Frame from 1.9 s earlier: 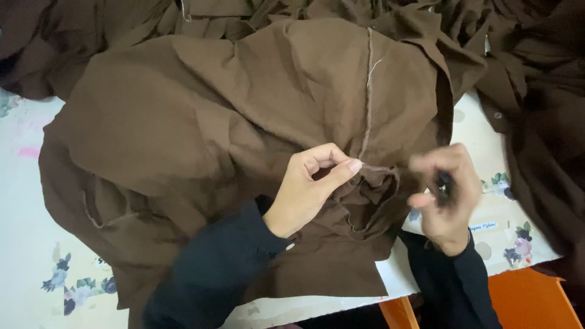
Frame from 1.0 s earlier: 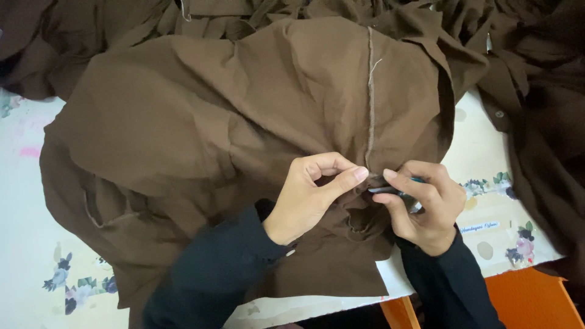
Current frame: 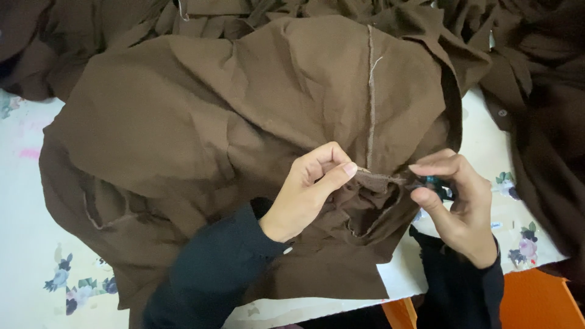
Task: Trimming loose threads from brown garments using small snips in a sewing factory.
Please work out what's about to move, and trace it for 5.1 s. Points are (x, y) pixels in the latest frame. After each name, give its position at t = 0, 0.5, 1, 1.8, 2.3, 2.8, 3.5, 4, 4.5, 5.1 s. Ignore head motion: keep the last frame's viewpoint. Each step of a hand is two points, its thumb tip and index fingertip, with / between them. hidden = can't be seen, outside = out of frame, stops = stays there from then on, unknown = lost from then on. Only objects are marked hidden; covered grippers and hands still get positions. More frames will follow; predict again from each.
black and teal thread snips: (433, 185) (434, 189) (457, 214) (428, 214) (481, 228) (470, 234) (455, 277) (461, 281) (411, 239) (459, 237)
brown shirt: (258, 153) (257, 151) (255, 153) (257, 159) (263, 177) (260, 171) (252, 189) (248, 189) (250, 192) (247, 180)
left hand: (355, 165)/(346, 180) (358, 170)/(350, 185) (363, 174)/(362, 186) (357, 178)/(353, 195) (242, 211)/(249, 205) (367, 314)/(368, 288) (381, 228)/(386, 237) (370, 226)/(379, 224) (376, 228)/(388, 227) (403, 274)/(414, 211)
right hand: (415, 191)/(415, 172) (416, 187)/(421, 183) (423, 196)/(427, 204) (410, 187)/(414, 183) (478, 197)/(472, 204) (466, 209)/(458, 213) (413, 245)/(420, 229) (429, 289)/(432, 256) (402, 241)/(416, 232) (433, 208)/(441, 216)

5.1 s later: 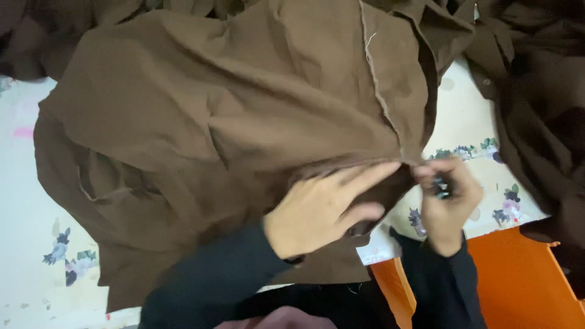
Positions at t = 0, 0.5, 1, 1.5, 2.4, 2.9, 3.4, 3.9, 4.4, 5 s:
black and teal thread snips: (441, 186) (409, 229) (403, 216) (406, 230) (402, 174) (449, 150) (388, 155) (339, 159) (338, 158) (338, 163)
brown shirt: (239, 137) (240, 136) (235, 139) (223, 141) (239, 144) (272, 141) (272, 147) (282, 145) (285, 145) (277, 146)
left hand: (386, 206)/(397, 152) (310, 213)/(312, 204) (309, 217)/(295, 210) (300, 252)/(304, 246) (334, 273)/(326, 284) (330, 298)/(302, 248) (291, 262)/(306, 254) (297, 202)/(288, 179) (222, 164)/(228, 174) (282, 183)/(283, 192)
right hand: (417, 161)/(424, 168) (370, 220)/(377, 210) (381, 209)/(382, 221) (380, 218)/(380, 210) (388, 152)/(375, 151) (443, 135)/(427, 136) (392, 210)/(390, 191) (336, 152)/(324, 147) (346, 159)/(324, 148) (331, 155)/(321, 152)

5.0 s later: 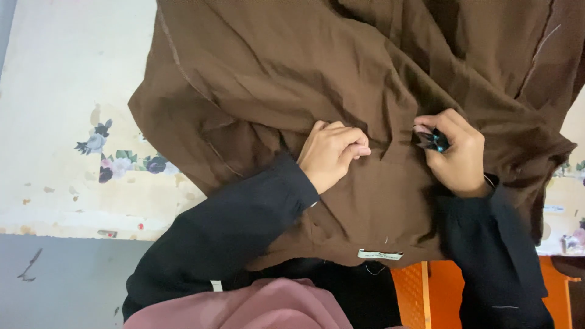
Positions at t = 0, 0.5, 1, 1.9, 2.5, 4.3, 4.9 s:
black and teal thread snips: (432, 141) (405, 165) (401, 160) (408, 164) (348, 181) (544, 173) (292, 230)
brown shirt: (361, 101) (359, 103) (360, 102) (362, 99) (345, 104) (349, 110) (319, 125)
left hand: (362, 144)/(359, 154) (365, 145)/(369, 154) (381, 149)/(377, 154) (378, 145)/(377, 150) (235, 178)/(235, 173) (147, 218)/(140, 224) (173, 217)/(150, 215)
right hand: (426, 129)/(416, 122) (388, 168)/(390, 157) (383, 163)/(386, 153) (387, 165)/(387, 158) (339, 174)/(314, 164) (531, 140)/(545, 146) (295, 220)/(274, 229)

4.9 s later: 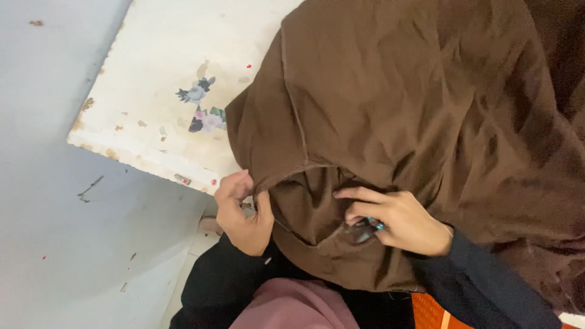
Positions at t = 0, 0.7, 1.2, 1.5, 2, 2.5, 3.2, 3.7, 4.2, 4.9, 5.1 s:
black and teal thread snips: (367, 228) outside (565, 300) (457, 252) (456, 249) (459, 246) (416, 254) (457, 291) (469, 271) (458, 263) (455, 262)
brown shirt: (420, 137) (498, 145) (494, 159) (486, 160) (470, 161) (460, 166) (473, 171) (480, 165) (476, 169) (464, 168) (460, 168)
left hand: (256, 182)/(242, 173) (347, 170)/(349, 177) (368, 257)/(367, 252) (432, 238)/(427, 213) (418, 223)/(408, 215) (360, 212)/(366, 221) (403, 272)/(407, 266) (398, 254)/(403, 254) (380, 267)/(373, 252) (373, 270)/(364, 257) (373, 272)/(355, 250)
right hand: (370, 220)/(352, 222) (562, 171)/(567, 136) (533, 297)/(528, 261) (472, 257)/(452, 220) (465, 244)/(452, 219) (471, 239)/(456, 221) (424, 238)/(409, 233) (443, 253)/(431, 261) (451, 267)/(471, 253) (441, 266)/(447, 255) (435, 264)/(439, 254)

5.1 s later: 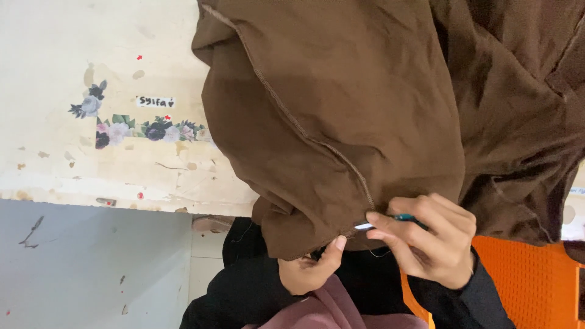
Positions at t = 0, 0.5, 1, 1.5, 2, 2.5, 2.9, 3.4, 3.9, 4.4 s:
black and teal thread snips: (388, 221) (436, 290) (394, 235) (402, 235) (423, 230) (461, 268) (407, 219) (420, 226) (392, 243) (385, 231)
left hand: (340, 239)/(320, 222) (333, 239)/(327, 239) (337, 240)/(328, 231) (337, 238)/(328, 233) (343, 241)/(330, 259) (335, 246)/(330, 239) (332, 244)/(326, 243) (335, 243)/(332, 235) (356, 213)/(364, 236) (340, 272)/(338, 293)
right hand: (369, 228)/(372, 216) (401, 289)/(395, 272) (366, 243)/(379, 230) (378, 249)/(392, 225) (386, 220)/(390, 232) (439, 290)/(417, 255) (392, 230)/(405, 213) (409, 230)/(413, 227) (384, 219)/(379, 210) (365, 237)/(389, 226)

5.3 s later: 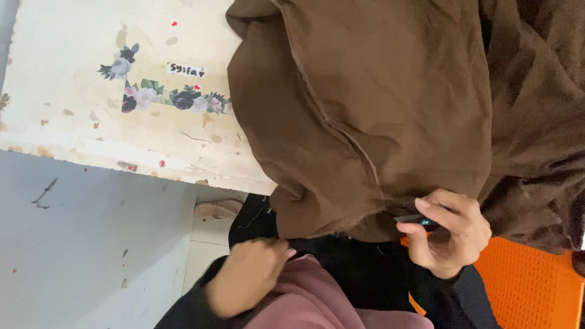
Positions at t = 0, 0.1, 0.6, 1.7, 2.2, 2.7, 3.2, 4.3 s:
black and teal thread snips: (418, 220) (415, 220) (441, 230) (430, 112) (435, 18) outside outside hidden
brown shirt: (430, 101) (430, 101) (445, 96) (489, 81) (569, 83) outside outside hidden
left hand: (294, 257)/(283, 261) (294, 258)/(277, 261) (340, 218)/(328, 228) (354, 100)/(355, 100) (326, 25)/(328, 24) outside (379, 78)/(388, 72) (436, 69)/outside
right hand: (401, 219)/(422, 205) (396, 217)/(417, 204) (414, 220)/(404, 213) (417, 152)/(424, 134) unknown

